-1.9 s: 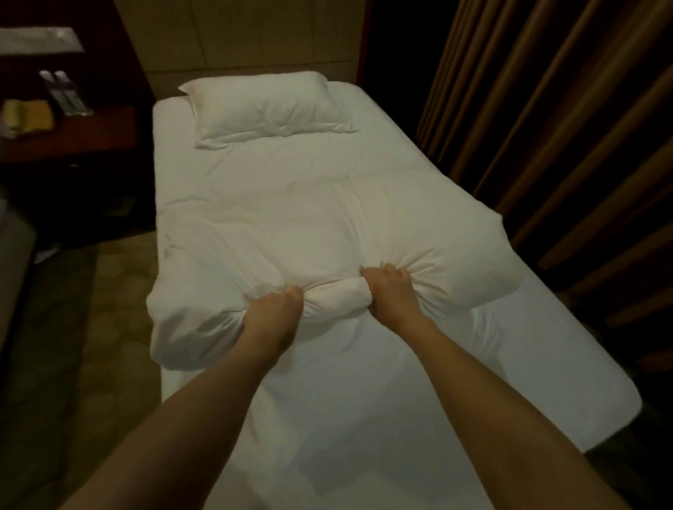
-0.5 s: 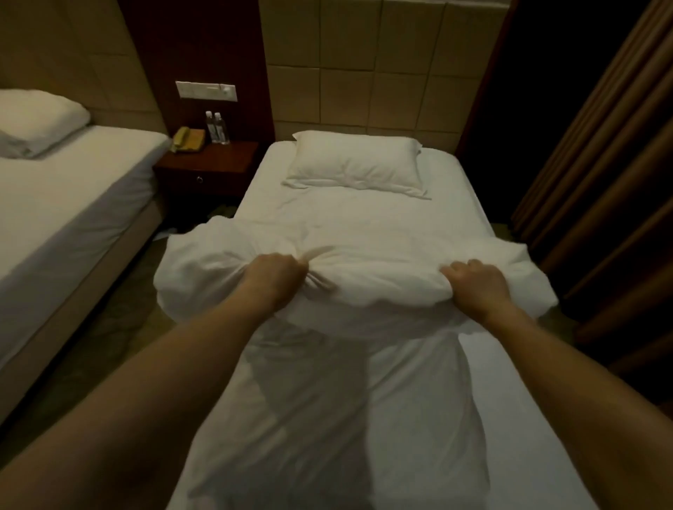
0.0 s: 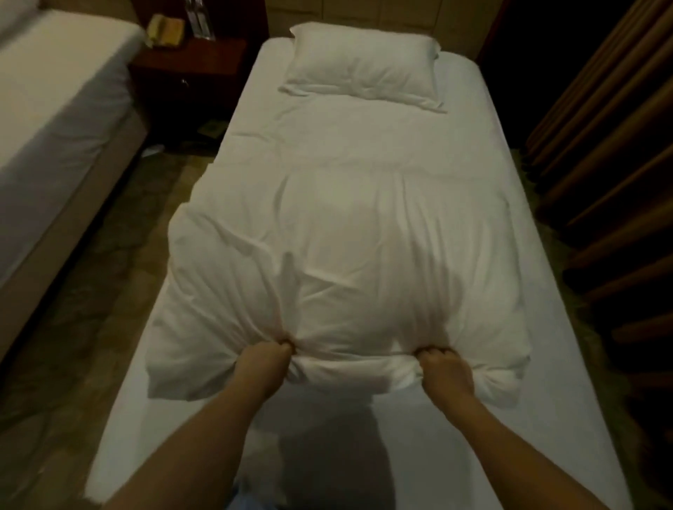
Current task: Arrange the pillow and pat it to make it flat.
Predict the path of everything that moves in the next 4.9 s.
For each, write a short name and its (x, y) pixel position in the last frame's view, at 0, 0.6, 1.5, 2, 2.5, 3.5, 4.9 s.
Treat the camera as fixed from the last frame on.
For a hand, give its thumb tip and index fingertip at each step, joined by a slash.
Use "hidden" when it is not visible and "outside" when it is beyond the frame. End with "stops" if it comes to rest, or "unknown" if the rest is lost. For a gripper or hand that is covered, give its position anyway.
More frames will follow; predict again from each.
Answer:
folded white duvet: (345, 276) (342, 267) (348, 274) (347, 286) (349, 289) (352, 297) (346, 291)
left hand: (279, 357)/(286, 346) (281, 323)/(287, 310) (303, 357)/(283, 350) (336, 288)/(312, 253) (302, 291)/(268, 262) (283, 332)/(228, 318) (283, 394)/(241, 365)
right hand: (428, 371)/(416, 362) (443, 338)/(434, 331) (426, 360)/(431, 343) (343, 282)/(353, 257) (361, 291)/(370, 268) (421, 328)/(434, 307) (427, 380)/(442, 359)

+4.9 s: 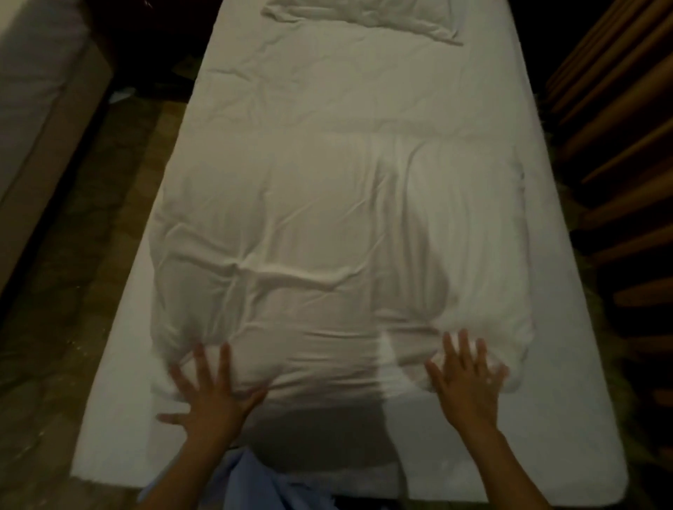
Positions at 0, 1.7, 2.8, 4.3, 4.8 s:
folded white duvet: (342, 263) (342, 255) (346, 258) (358, 241) (355, 239)
left hand: (269, 383)/(223, 347) (270, 367)/(267, 382) (224, 314)/(143, 307) (216, 300)/(196, 316) (234, 286)/(159, 274)
right hand: (431, 361)/(448, 337) (362, 348)/(358, 321) (442, 410)/(456, 335) (483, 313)/(474, 305) (458, 285)/(461, 267)

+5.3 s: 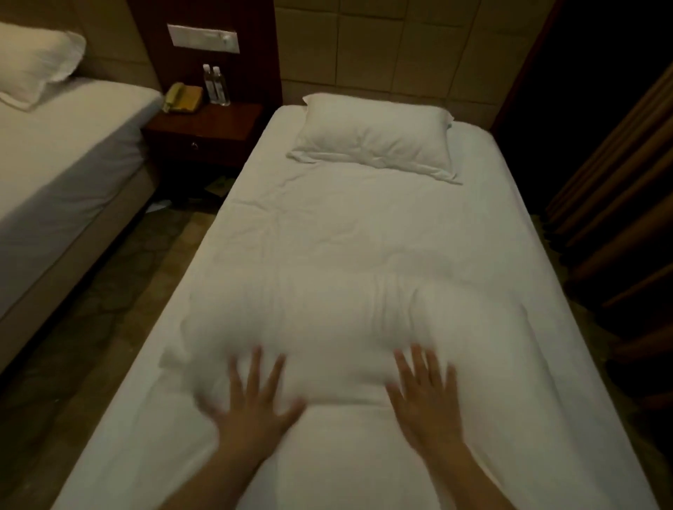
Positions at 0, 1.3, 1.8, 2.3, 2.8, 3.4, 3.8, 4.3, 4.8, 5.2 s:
folded white duvet: (357, 394) (351, 405) (353, 406) (352, 385) (347, 373) (367, 339) (305, 383) (207, 429) (227, 373) (283, 326)
left hand: (306, 388)/(278, 344) (309, 367)/(285, 339) outside outside outside/(316, 506) (299, 457)/(302, 434) (58, 504)/(83, 447) outside outside (54, 196)/(78, 185)
right hand: (385, 374)/(393, 358) (390, 384)/(400, 368) outside outside outside (388, 484)/(384, 458) (210, 497)/(233, 444) outside outside (108, 234)/(128, 227)

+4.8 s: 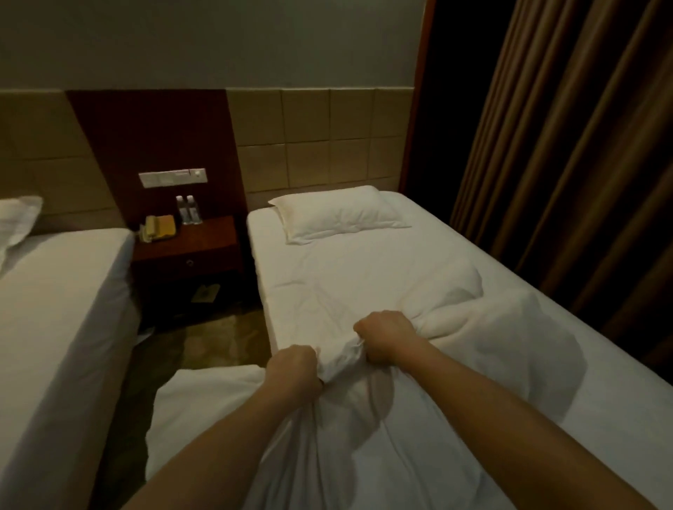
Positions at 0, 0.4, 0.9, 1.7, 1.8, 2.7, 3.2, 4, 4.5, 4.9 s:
folded white duvet: (368, 400) (384, 349) (367, 238) (370, 263) stops
white pillow: (336, 212) (336, 212) (336, 212) (336, 212) (336, 212) (336, 212) (330, 215) (316, 194) (308, 146) (329, 133)
left hand: (319, 372)/(310, 357) (327, 269)/(327, 262) (334, 157)/(335, 155) (337, 192)/(336, 191) (331, 187)/(331, 187) (317, 194)/(316, 187) (323, 213)/(324, 216) (317, 175)/(320, 176) (309, 125)/(309, 123) (331, 102)/(336, 103)
right hand: (369, 346)/(362, 336) (374, 275)/(372, 271) (367, 161)/(367, 160) (372, 206)/(372, 204) (367, 202)/(366, 201) (333, 190)/(331, 186) (338, 218)/(336, 216) (331, 179)/(332, 181) (324, 125)/(324, 126) (350, 106)/(351, 109)

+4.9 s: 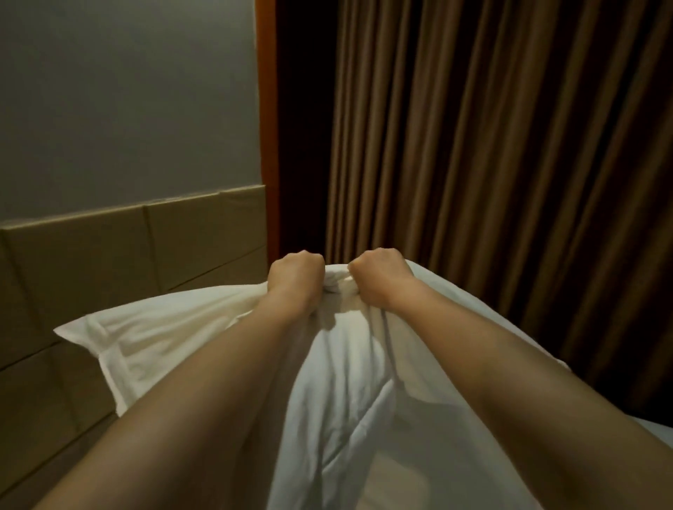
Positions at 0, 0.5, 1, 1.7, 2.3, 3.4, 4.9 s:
folded white duvet: outside outside outside outside outside outside (238, 401)
white pillow: (326, 352) outside outside outside outside outside hidden
left hand: (304, 275)/(309, 273) outside/(672, 365) outside outside outside/(496, 486) outside (202, 346)/(192, 333)
right hand: (366, 277)/(359, 280) outside outside outside outside/(517, 505) outside (237, 328)/(232, 320)

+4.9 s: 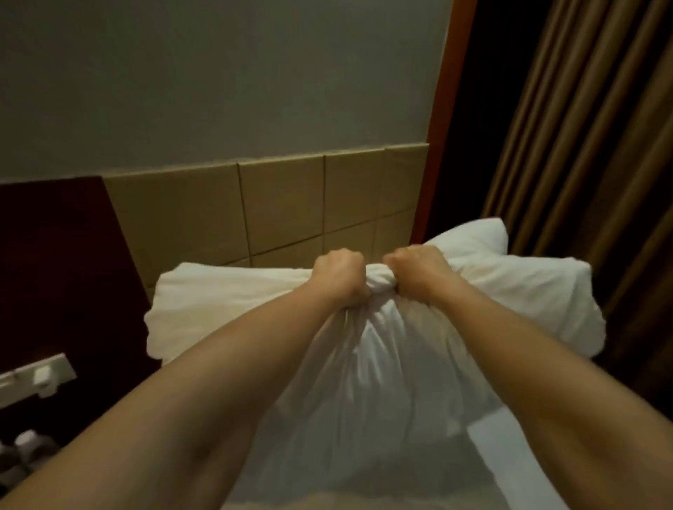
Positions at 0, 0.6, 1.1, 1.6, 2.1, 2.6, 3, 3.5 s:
folded white duvet: (373, 342) (355, 336) (355, 336) (344, 323) (347, 324) (364, 311) (364, 311) (362, 323)
left hand: (363, 286)/(356, 273) (368, 306)/(364, 299) (345, 312)/(340, 303) (344, 335)/(323, 311) (345, 336)/(327, 314) (382, 296)/(372, 274) (390, 273)/(379, 253) (391, 300)/(383, 282)
right hand: (393, 279)/(389, 270) (401, 315)/(391, 302) (364, 307)/(358, 301) (331, 326)/(327, 313) (379, 317)/(376, 305) (398, 295)/(402, 281) (392, 284)/(397, 270) (396, 311)/(407, 300)

